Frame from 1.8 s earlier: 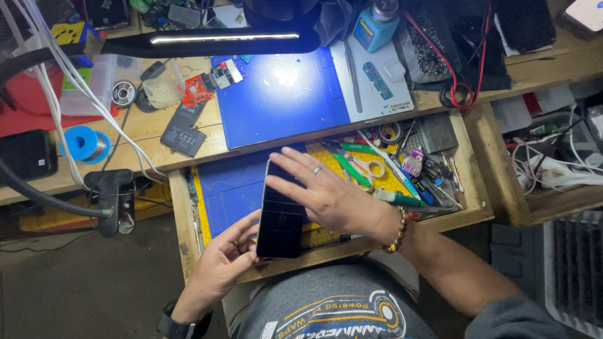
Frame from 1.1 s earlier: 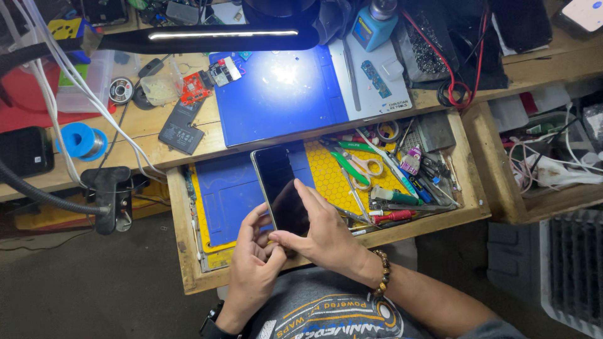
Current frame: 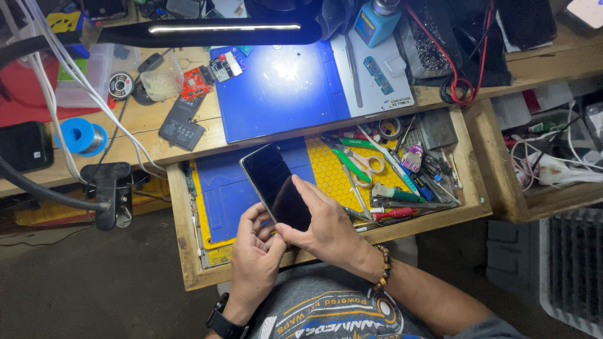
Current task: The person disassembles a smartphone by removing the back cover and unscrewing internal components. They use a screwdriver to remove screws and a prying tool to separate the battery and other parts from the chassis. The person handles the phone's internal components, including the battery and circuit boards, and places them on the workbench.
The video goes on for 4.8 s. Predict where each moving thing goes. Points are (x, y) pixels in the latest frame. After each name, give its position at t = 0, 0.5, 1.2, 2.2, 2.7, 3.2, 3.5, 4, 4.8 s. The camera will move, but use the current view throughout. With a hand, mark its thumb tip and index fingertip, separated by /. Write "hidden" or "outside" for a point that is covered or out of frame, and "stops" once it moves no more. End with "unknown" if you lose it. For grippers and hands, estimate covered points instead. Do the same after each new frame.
smartphone: (276, 189) (284, 186) (284, 186) (275, 196) (249, 205) (250, 208) (245, 210) (241, 209) (240, 210)
silver phone midframe with black film: hidden hidden hidden (268, 191) (245, 200) (247, 203) (242, 205) (237, 205) (237, 207)
silver phone battery with yellow edges: hidden hidden hidden (282, 201) (255, 212) (255, 215) (251, 217) stops
silver screwdriver with red cap: hidden hidden hidden hidden (333, 205) (342, 207) (350, 196) (331, 213) (292, 238)
left hand: (282, 231)/(268, 203) (287, 227)/(278, 200) (285, 236)/(283, 206) (227, 206)/(246, 189) (203, 201)/(254, 179) (208, 201)/(259, 181) (204, 203)/(255, 183) (195, 206)/(247, 181) (195, 206)/(247, 182)
right hand: (280, 227)/(296, 176) (286, 222)/(299, 177) (304, 206)/(285, 178) (306, 186)/(267, 199) (334, 194)/(328, 184) (344, 215)/(344, 203) (348, 204)/(346, 190) (326, 218)/(333, 197) (291, 243)/(292, 227)

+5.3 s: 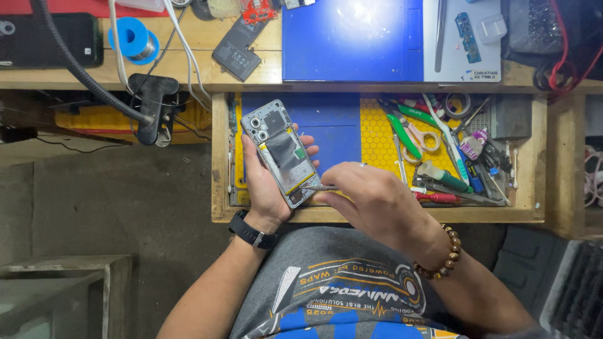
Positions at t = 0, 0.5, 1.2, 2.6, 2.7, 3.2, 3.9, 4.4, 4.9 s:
smartphone: (281, 153) (281, 154) (281, 154) (285, 154) (285, 153) (295, 146) (355, 130) (341, 136) (332, 137)
silver phone midframe with black film: (278, 149) (278, 149) (279, 149) (283, 149) (282, 149) (292, 142) (357, 128) (340, 132) (331, 134)
silver phone battery with yellow edges: (285, 160) (286, 160) (286, 161) (289, 161) (289, 160) (302, 156) hidden hidden hidden
silver screwdriver with red cap: (327, 188) (322, 186) (318, 189) (350, 155) (353, 161) (339, 173) (390, 158) (376, 156) (370, 157)
left hand: (240, 138)/(293, 126) (240, 138)/(293, 126) (240, 138)/(292, 127) (245, 138)/(297, 126) (243, 137)/(297, 125) (254, 137)/(309, 125) (324, 154)/(325, 147) (333, 156)/(328, 151) (33, 55)/(33, 66)
right hand: (321, 193)/(325, 186) (328, 196)/(321, 183) (330, 198)/(321, 184) (359, 168)/(352, 151) (346, 166)/(346, 155) (306, 195)/(315, 157) (358, 178)/(370, 149) (349, 182)/(363, 155) (339, 181)/(351, 140)

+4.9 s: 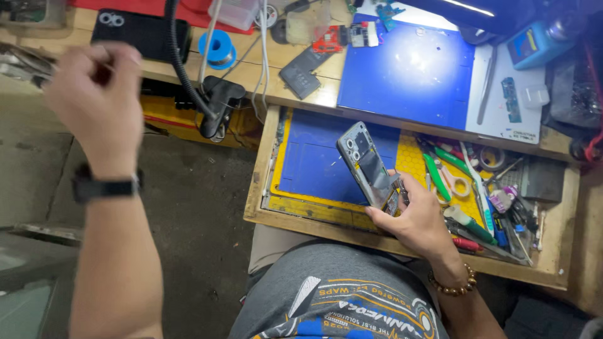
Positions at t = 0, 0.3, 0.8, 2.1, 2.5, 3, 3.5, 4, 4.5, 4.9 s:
smartphone: (368, 168) (360, 170) (362, 165) (293, 165) (302, 171) (302, 170) (298, 168) (295, 165) stops
silver phone midframe with black film: (368, 165) (360, 166) (362, 161) (294, 161) (302, 167) (302, 166) (299, 163) (296, 161) stops
silver screwdriver with red cap: (402, 194) (394, 192) (397, 190) (379, 201) (363, 206) (342, 142) (345, 157) (327, 137) (335, 161) (327, 144)
left hand: (136, 53)/(132, 62) (125, 38)/(132, 38) (103, 107)/(109, 114) (299, 180)/(279, 130) (308, 186)/(291, 134) (308, 186)/(288, 135) (303, 182)/(285, 132) (299, 180)/(285, 135) (296, 178)/(283, 134) (293, 177)/(279, 134)
right hand: (369, 211)/(386, 174) (361, 213)/(377, 176) (363, 208)/(379, 175) (368, 203)/(368, 197) (359, 211)/(362, 205) (336, 153)/(338, 148) (339, 161)/(338, 155) (329, 145)/(330, 142) (334, 167)/(332, 162) (327, 149)/(330, 146)

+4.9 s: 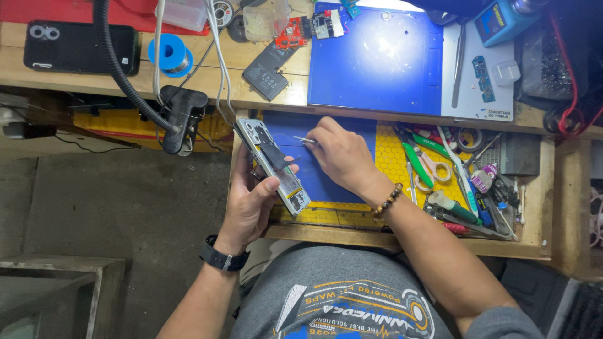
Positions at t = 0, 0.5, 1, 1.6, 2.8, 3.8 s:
smartphone: (272, 166) (278, 169) (321, 174) (322, 177) (271, 172) (265, 160)
silver phone midframe with black film: (271, 161) (278, 164) (324, 172) (334, 174) (336, 169) (294, 156)
silver screwdriver with red cap: (307, 140) (325, 141) (357, 198) (363, 199) (386, 180) (320, 184)
left hand: (274, 180)/(256, 135) (285, 185)/(262, 136) (335, 197)/(318, 150) (331, 196)/(326, 160) (275, 185)/(278, 157) (238, 165)/(277, 148)
right hand: (307, 146)/(311, 142) (320, 149)/(320, 142) (328, 216)/(328, 182) (340, 210)/(333, 190) (365, 182)/(358, 184) (302, 192)/(293, 185)

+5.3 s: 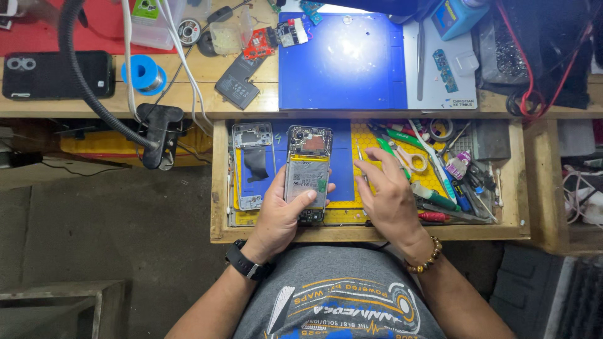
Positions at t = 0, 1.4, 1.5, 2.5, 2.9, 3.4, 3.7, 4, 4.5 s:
smartphone: (307, 175) (315, 173) (314, 173) (317, 174) (319, 176) (320, 175) (320, 176) (313, 173) (310, 176)
left hand: (314, 191)/(312, 161) (320, 194)/(317, 165) (320, 194)/(316, 166) (322, 194)/(318, 164) (323, 196)/(320, 166) (324, 194)/(324, 165) (324, 194)/(325, 166) (320, 191)/(318, 164) (318, 188)/(318, 164)
right hand: (357, 178)/(356, 161) (337, 171)/(336, 154) (336, 172)/(336, 154) (335, 173)/(336, 155) (338, 171)/(339, 154) (340, 168)/(342, 159) (341, 163)/(344, 159) (342, 172)/(343, 156) (328, 201)/(333, 154)

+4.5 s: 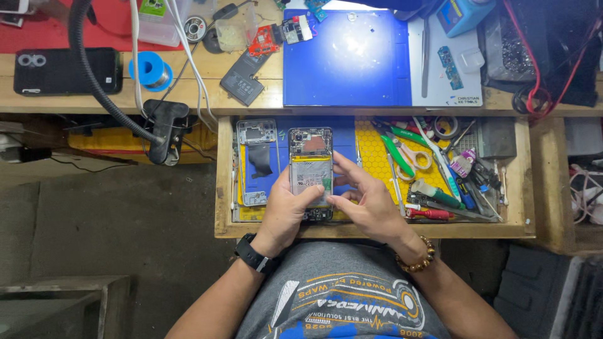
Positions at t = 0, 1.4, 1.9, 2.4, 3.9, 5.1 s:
smartphone: (311, 174) (312, 171) (306, 177) (310, 186) (282, 191) (250, 189)
silver phone battery with yellow edges: (312, 182) (315, 179) (309, 186) (312, 194) (326, 227) (250, 139)
left hand: (320, 187)/(319, 163) (315, 186)/(319, 170) (284, 173)/(319, 162) (284, 175)/(327, 171) (271, 173)/(297, 158) (196, 176)/(262, 154)
right hand: (329, 199)/(334, 152) (336, 172)/(339, 166) (329, 183)/(331, 180) (322, 197)/(334, 195) (344, 235)/(353, 228) (263, 150)/(267, 141)

